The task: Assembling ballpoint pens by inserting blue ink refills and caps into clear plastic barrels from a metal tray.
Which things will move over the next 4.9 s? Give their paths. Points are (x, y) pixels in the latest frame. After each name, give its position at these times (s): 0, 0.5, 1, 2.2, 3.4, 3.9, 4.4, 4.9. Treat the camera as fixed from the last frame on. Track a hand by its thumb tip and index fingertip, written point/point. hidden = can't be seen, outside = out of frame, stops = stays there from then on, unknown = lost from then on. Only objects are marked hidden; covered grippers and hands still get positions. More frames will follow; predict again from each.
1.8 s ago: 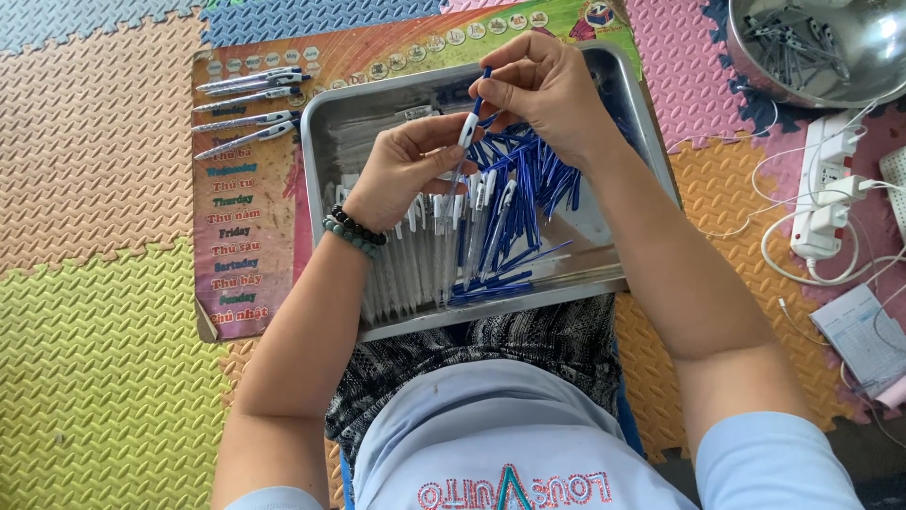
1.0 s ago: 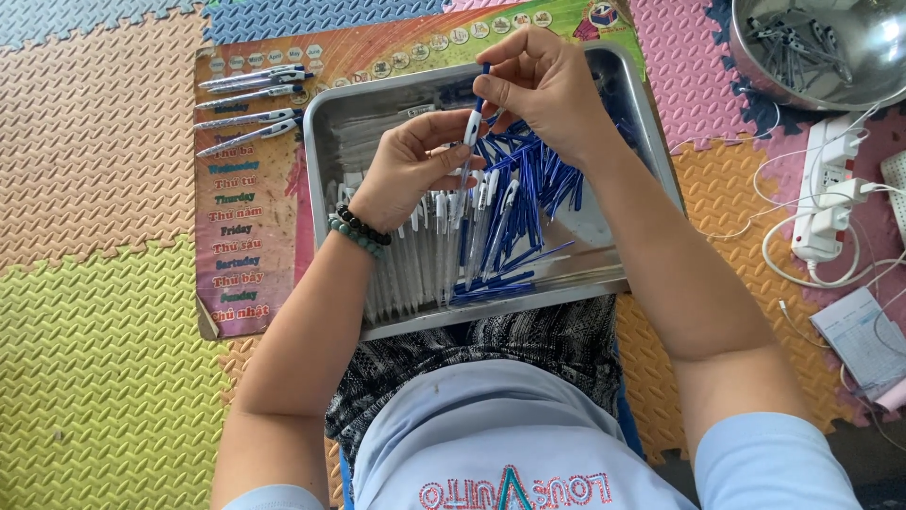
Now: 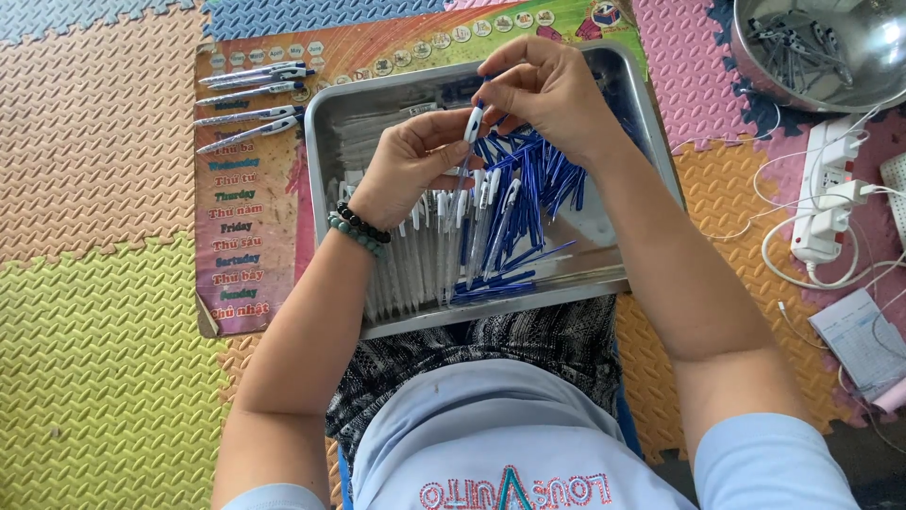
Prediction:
clear pen barrel with white clip: (467, 150) (465, 154) (466, 160) (268, 134) (250, 150) stops
clear pen barrel with white clip: hidden hidden hidden hidden (441, 109) (461, 134) (477, 162) (458, 167)
left hand: (468, 147)/(478, 117) (463, 148)/(475, 119) (464, 153)/(477, 124) (255, 141)/(280, 127) (434, 123)/(429, 123) (472, 148)/(470, 117) (490, 177)/(488, 150) (471, 181)/(461, 150)
right hand: (480, 91)/(479, 75) (483, 101)/(475, 102) (479, 107)/(481, 112) (509, 118)/(509, 117) (463, 152)/(470, 151) (479, 87)/(477, 76) (478, 109)/(487, 104) (483, 27)/(489, 17)

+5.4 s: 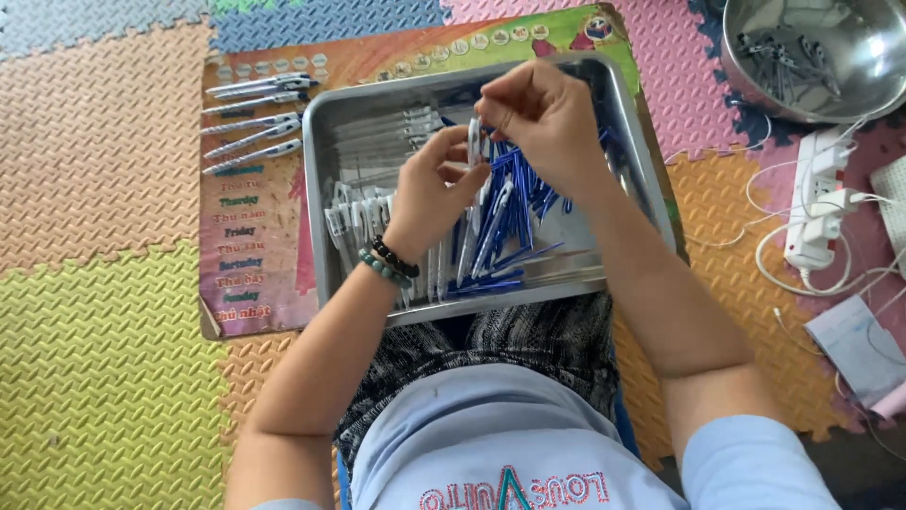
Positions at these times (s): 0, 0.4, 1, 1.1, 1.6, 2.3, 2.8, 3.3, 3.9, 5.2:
clear pen barrel with white clip: (473, 156) (471, 178) (474, 169) (472, 170) (472, 169) (477, 173) (470, 164) (454, 154) (462, 163) (478, 172)
thin blue ink refill: hidden hidden hidden hidden (509, 119) (519, 72) hidden hidden hidden hidden
short blue pen plunger: hidden hidden hidden hidden hidden hidden hidden (494, 131) (491, 103) (491, 117)
left hand: (487, 168)/(482, 137) (480, 192)/(483, 160) (481, 188)/(481, 156) (482, 189)/(481, 155) (481, 189)/(474, 144) (482, 192)/(485, 156) (477, 180)/(476, 140) (462, 164)/(455, 127) (471, 178)/(470, 144) (483, 189)/(482, 150)
right hand: (477, 106)/(485, 99) (478, 136)/(486, 131) (489, 126)/(480, 128) (487, 117)/(484, 117) (513, 126)/(514, 119) (508, 87)/(547, 20) (485, 117)/(473, 125) (496, 140)/(498, 126) (494, 109)/(481, 78) (494, 111)/(483, 95)

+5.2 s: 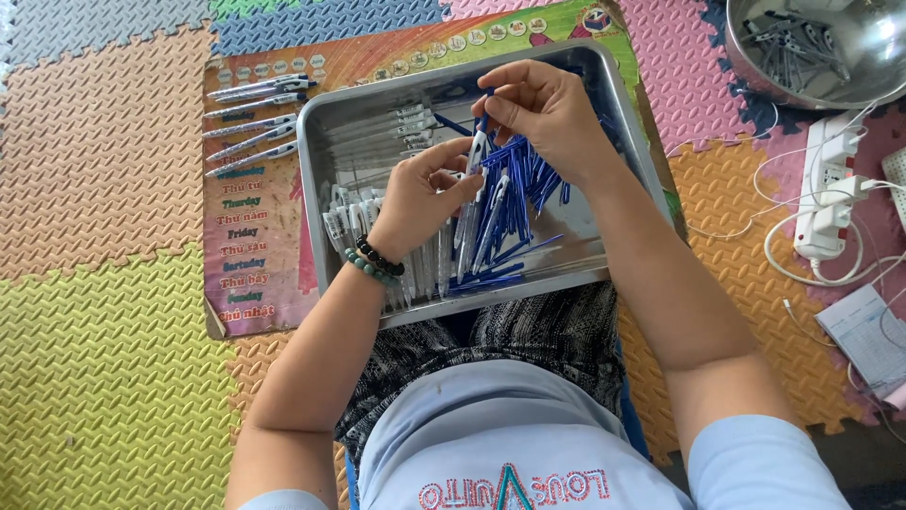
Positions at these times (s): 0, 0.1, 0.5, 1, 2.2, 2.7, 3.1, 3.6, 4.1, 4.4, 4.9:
clear pen barrel with white clip: (473, 164) (474, 162) (468, 161) (468, 161) (255, 135) (284, 159) (255, 178) stops
clear pen barrel with white clip: hidden hidden hidden hidden hidden hidden hidden (437, 136) (472, 157) stops
left hand: (480, 183)/(479, 144) (481, 181)/(480, 143) (479, 179)/(476, 146) (476, 179)/(473, 147) (245, 151)/(261, 130) (288, 164)/(277, 144) (412, 167)/(401, 173) (436, 152)/(423, 134) (478, 171)/(482, 149) stops
right hand: (488, 103)/(476, 87) (476, 112)/(480, 95) (483, 109)/(476, 110) (478, 119)/(476, 125) (515, 110)/(510, 102) (532, 116)/(532, 112) (494, 137)/(516, 135) (510, 148)/(512, 135) (488, 114)/(484, 100) (477, 112)/(478, 101) (477, 120)/(473, 116)

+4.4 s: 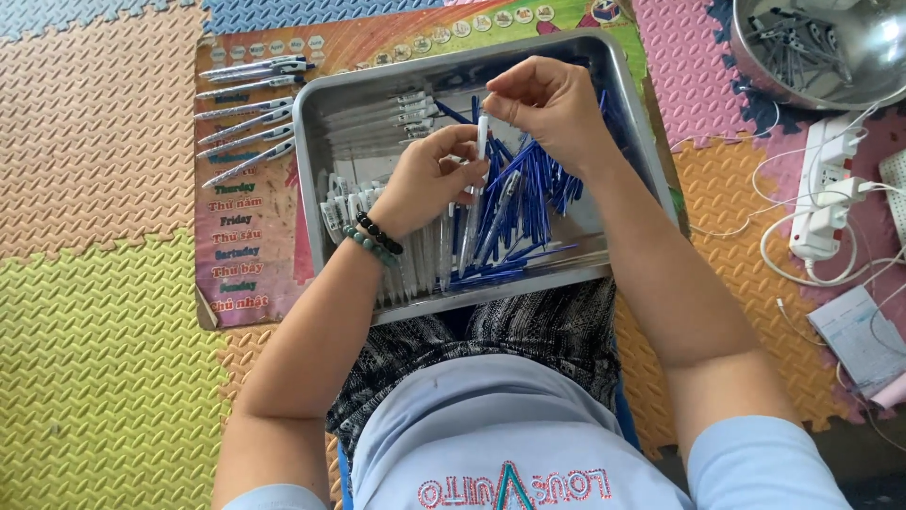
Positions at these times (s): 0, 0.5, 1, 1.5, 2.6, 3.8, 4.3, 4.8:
clear pen barrel with white clip: (480, 152) (479, 152) (463, 138) (470, 146) (477, 156) (475, 160) (463, 144) (463, 145)
thin blue ink refill: hidden hidden hidden (484, 129) (514, 55) (510, 98) hidden hidden
left hand: (485, 168)/(488, 140) (483, 167)/(491, 138) (468, 150)/(475, 116) (475, 161)/(473, 127) (480, 172)/(485, 135) (477, 174)/(494, 142) (468, 161)/(468, 114) (467, 157)/(473, 118)
right hand: (485, 101)/(486, 90) (485, 111)/(480, 106) (492, 130)/(470, 135) (489, 142)/(487, 131) (520, 76)/(524, 34) (492, 111)/(494, 60) (496, 96)/(486, 94) (492, 108)/(490, 105)

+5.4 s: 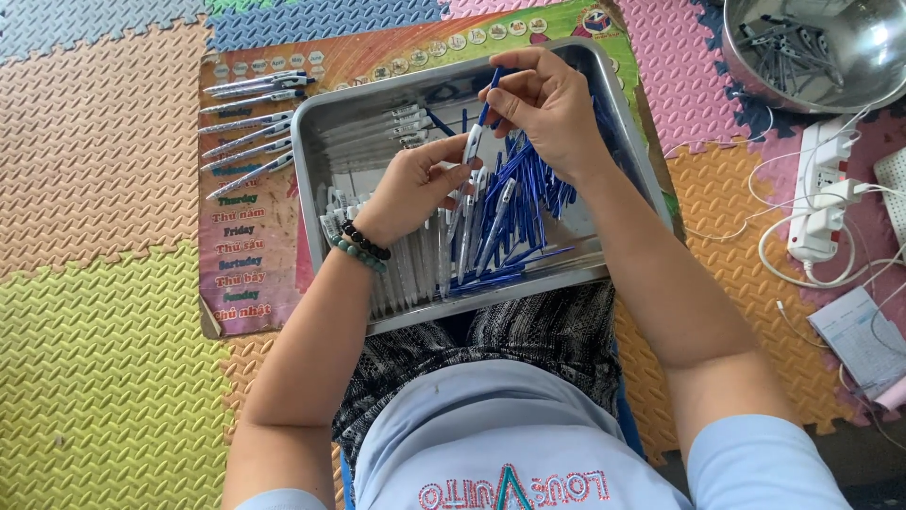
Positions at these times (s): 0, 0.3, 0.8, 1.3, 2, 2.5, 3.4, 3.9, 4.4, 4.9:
clear pen barrel with white clip: (467, 159) (469, 157) (470, 157) (465, 149) (463, 153) (279, 84) (239, 168) stops
short blue pen plunger: (490, 95) (488, 102) (491, 105) (480, 112) hidden hidden hidden hidden hidden hidden
clear pen barrel with white clip: hidden hidden hidden hidden hidden hidden hidden (432, 176) (464, 127) (429, 122)
left hand: (471, 170)/(484, 141) (468, 169)/(483, 139) (467, 170)/(479, 140) (463, 163)/(475, 134) (463, 163)/(476, 136) (271, 104)/(274, 75) (410, 171)/(416, 167) (429, 180)/(426, 171) (489, 146)/(464, 153) (448, 143)/(424, 148)
right hand: (489, 95)/(490, 65) (486, 102)/(485, 80) (484, 104)/(488, 88) (481, 110)/(467, 111) (481, 114)/(472, 121) (491, 107)/(479, 100) (506, 138)/(502, 136) (514, 152)/(511, 154) (481, 143)/(482, 133) (517, 140)/(501, 115)

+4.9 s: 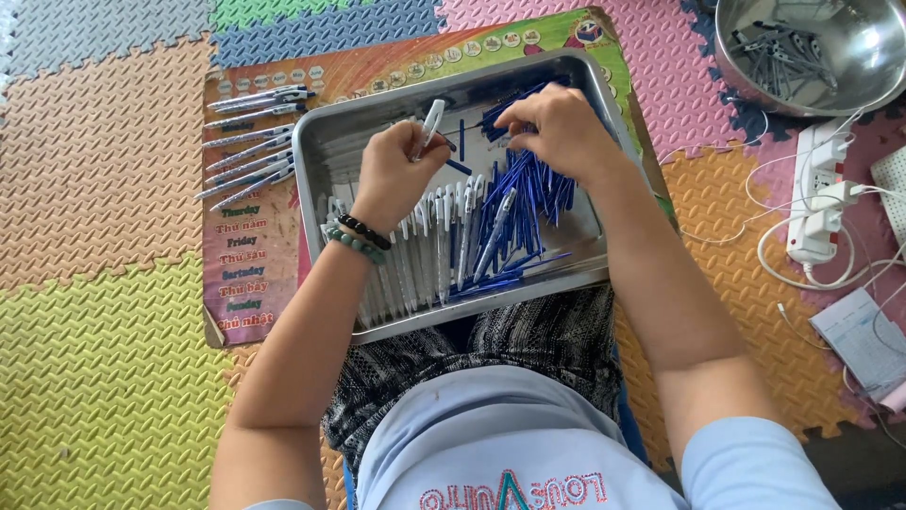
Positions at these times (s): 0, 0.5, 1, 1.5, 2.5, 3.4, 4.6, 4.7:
clear pen barrel with white clip: (426, 133) (457, 138) (470, 158) (472, 174) (458, 177) (474, 196) (462, 183) (460, 182)
thin blue ink refill: hidden hidden hidden hidden (541, 157) (513, 113) hidden hidden
left hand: (445, 153)/(421, 159) (461, 145)/(472, 138) (468, 166)/(477, 143) (468, 184)/(475, 163) (455, 185)/(458, 162) (472, 204)/(476, 178) (459, 191)/(467, 164) (458, 189)/(466, 162)
right hand: (512, 150)/(497, 126) (496, 90)/(504, 71) (482, 105)/(489, 98) (481, 133)/(490, 125) (567, 157)/(567, 148) (536, 61)/(531, 48) (517, 109)/(511, 108) (514, 172)/(515, 175)

